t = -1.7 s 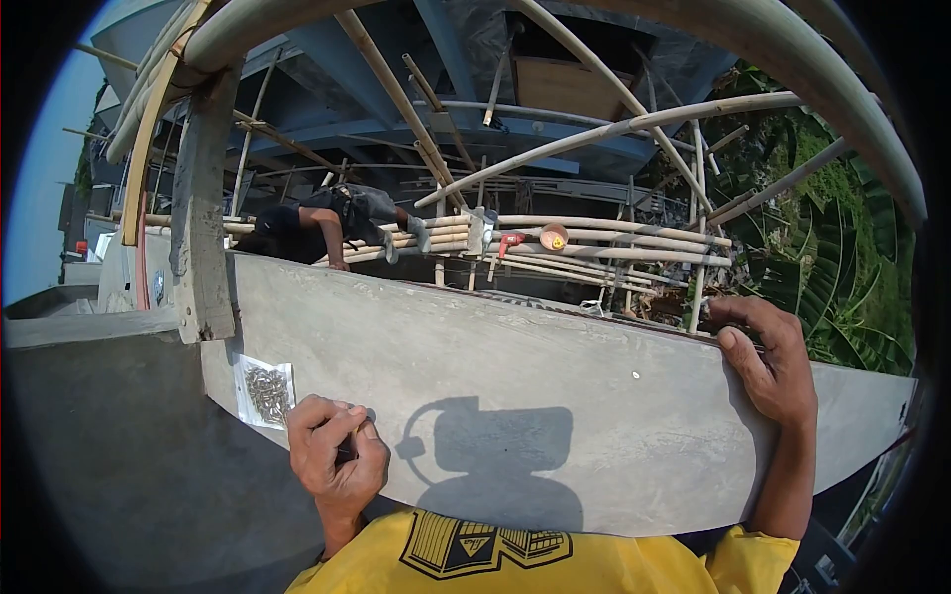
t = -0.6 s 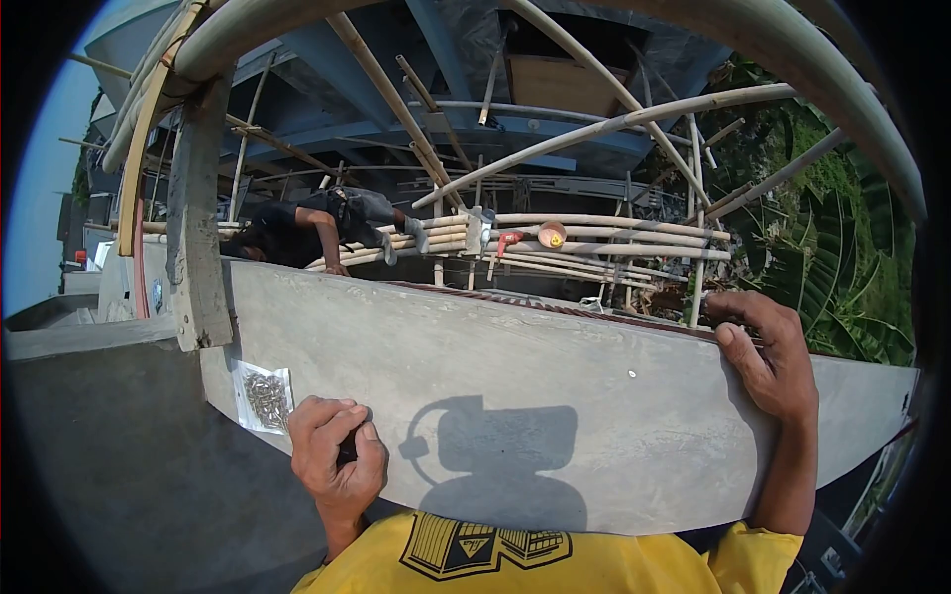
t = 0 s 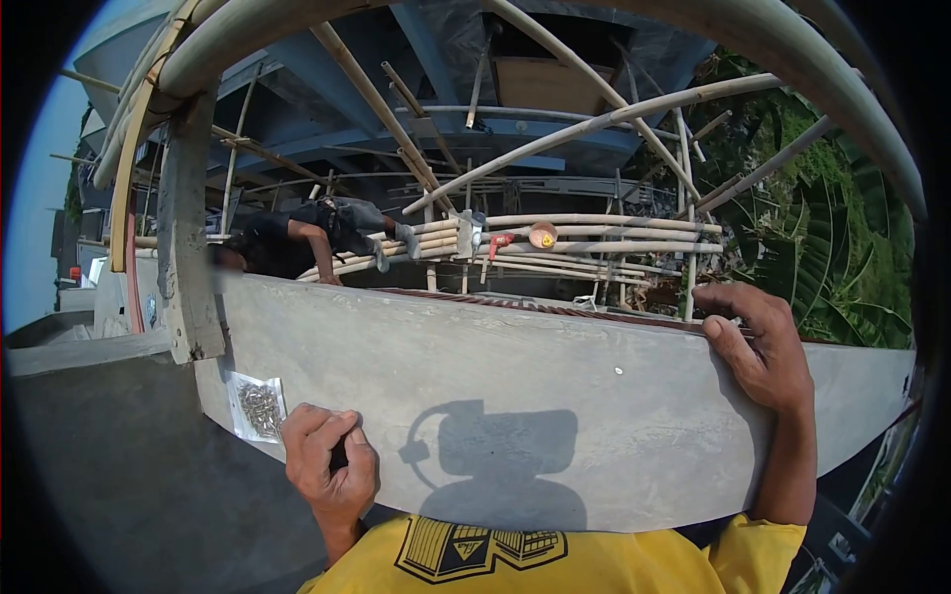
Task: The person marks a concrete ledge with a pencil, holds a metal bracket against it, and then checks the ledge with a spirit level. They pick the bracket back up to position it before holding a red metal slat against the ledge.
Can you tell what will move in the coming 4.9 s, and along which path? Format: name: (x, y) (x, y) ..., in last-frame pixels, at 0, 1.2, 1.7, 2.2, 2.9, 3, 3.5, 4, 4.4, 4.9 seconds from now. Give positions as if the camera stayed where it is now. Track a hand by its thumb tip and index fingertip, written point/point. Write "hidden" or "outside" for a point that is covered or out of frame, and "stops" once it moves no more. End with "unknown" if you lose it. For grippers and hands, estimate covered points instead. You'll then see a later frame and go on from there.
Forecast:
small shiny metal tape measure: (339, 454) (341, 457) (343, 458) (344, 458) (344, 463) (345, 462) (346, 464) stops
left hand: (352, 433)/(348, 418) (349, 439)/(350, 421) (351, 439)/(353, 421) (353, 440)/(353, 423) (352, 445)/(360, 425) (353, 445)/(360, 426) (352, 446)/(358, 428) (360, 456)/(368, 433) stops

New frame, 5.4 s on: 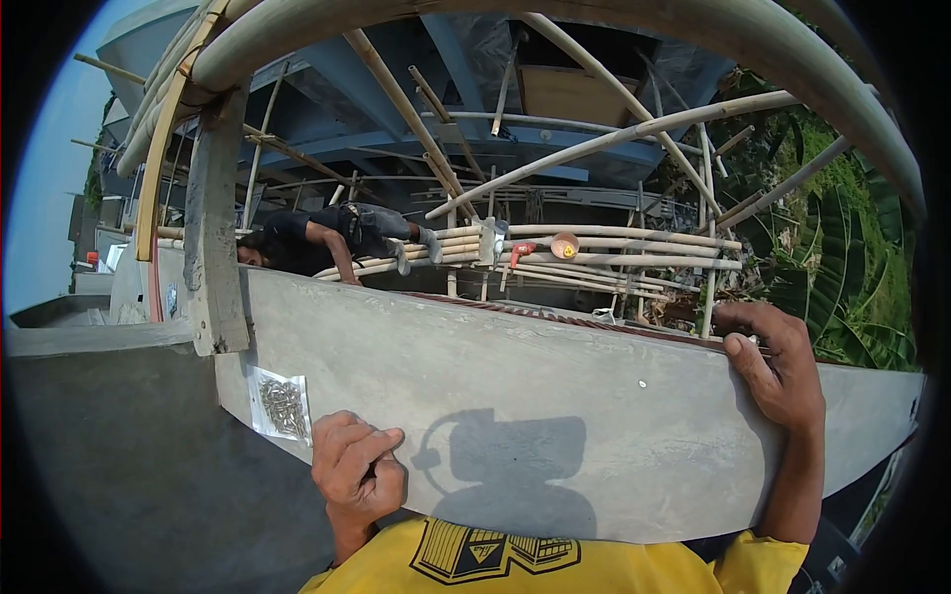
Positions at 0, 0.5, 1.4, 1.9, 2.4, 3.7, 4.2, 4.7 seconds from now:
small shiny metal tape measure: (370, 471) (375, 469) (373, 468) (368, 469) (357, 466) (345, 463) stops
left hand: (378, 454)/(392, 434) (392, 457)/(393, 437) (391, 454)/(388, 434) (376, 453)/(385, 436) (358, 450)/(371, 430) (348, 456)/(358, 432) (343, 456)/(348, 434) (345, 456)/(349, 435)

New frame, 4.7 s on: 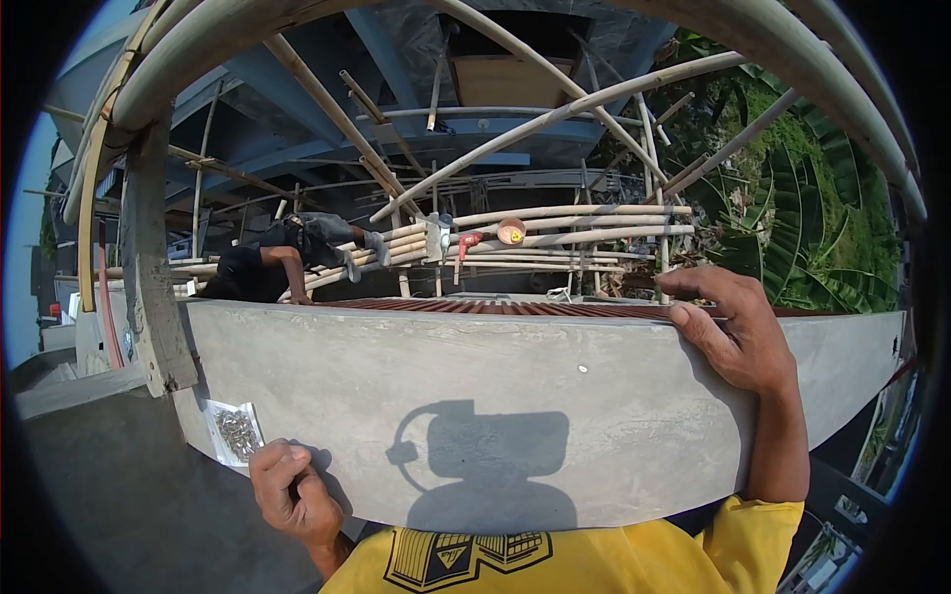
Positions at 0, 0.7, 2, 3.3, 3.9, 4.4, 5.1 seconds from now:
left hand: (303, 477)/(300, 456) (299, 477)/(298, 459) (273, 463)/(265, 421) (276, 475)/(268, 442) (289, 483)/(271, 441) (271, 456)/(257, 430) (309, 477)/(295, 460)

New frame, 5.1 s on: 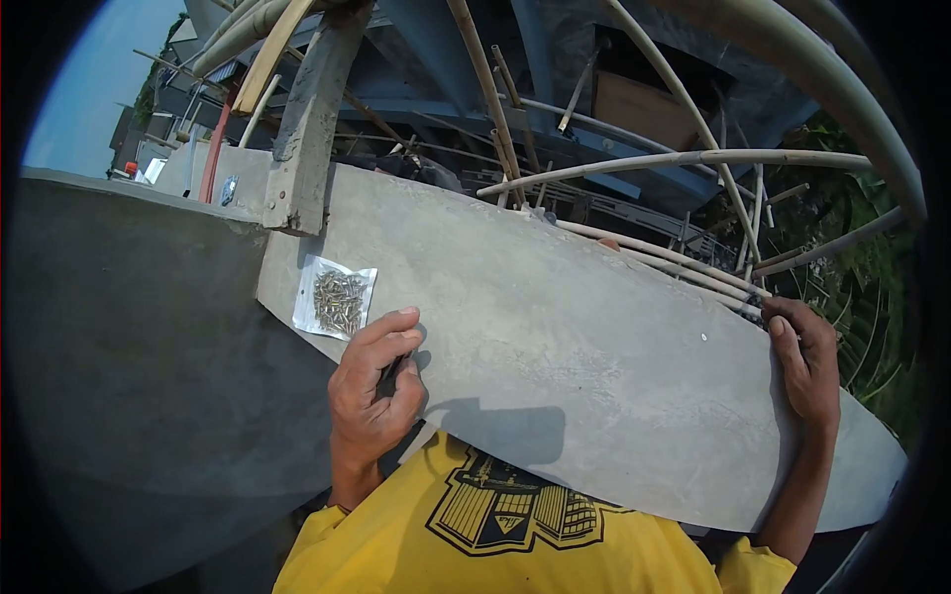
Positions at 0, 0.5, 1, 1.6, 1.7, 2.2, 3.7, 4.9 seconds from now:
small shiny metal tape measure: (391, 377) (417, 396) hidden hidden hidden hidden hidden (426, 388)
left hand: (405, 362)/(412, 334) (420, 375)/(440, 359) (419, 378)/(444, 372) (423, 381)/(446, 372) (424, 381)/(445, 372) (430, 386)/(446, 379) (433, 377)/(448, 362) (440, 372)/(445, 359)

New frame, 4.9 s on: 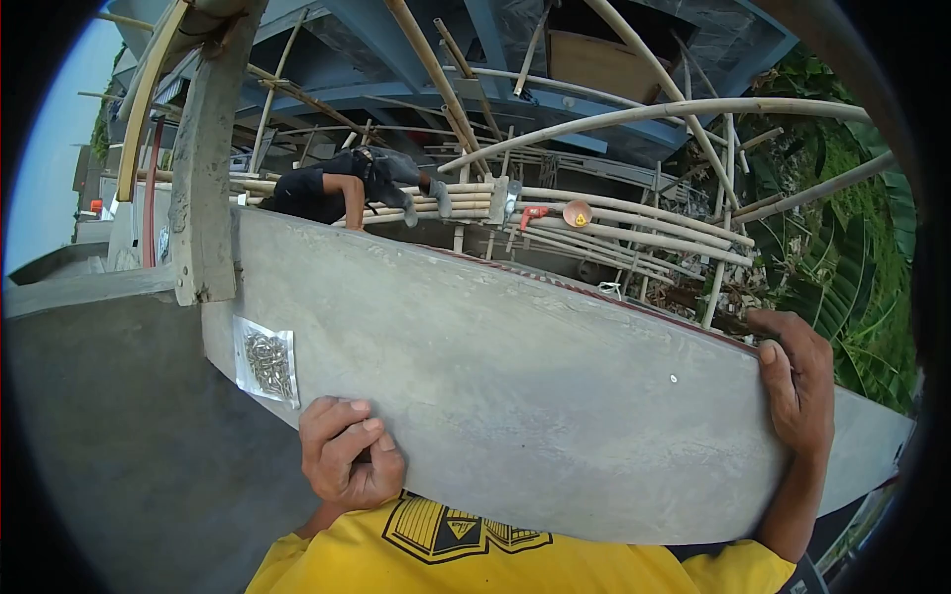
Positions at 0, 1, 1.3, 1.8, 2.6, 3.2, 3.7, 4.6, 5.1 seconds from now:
small shiny metal tape measure: (364, 451) (359, 436) (357, 435) (352, 435) (354, 436) stops
left hand: (376, 432)/(373, 426) (388, 442)/(333, 406) (375, 439)/(340, 411) (369, 439)/(335, 406) (378, 440)/(340, 410) (383, 440)/(344, 417) (378, 439)/(345, 413) (378, 438)/(363, 418) (372, 438)/(358, 422)

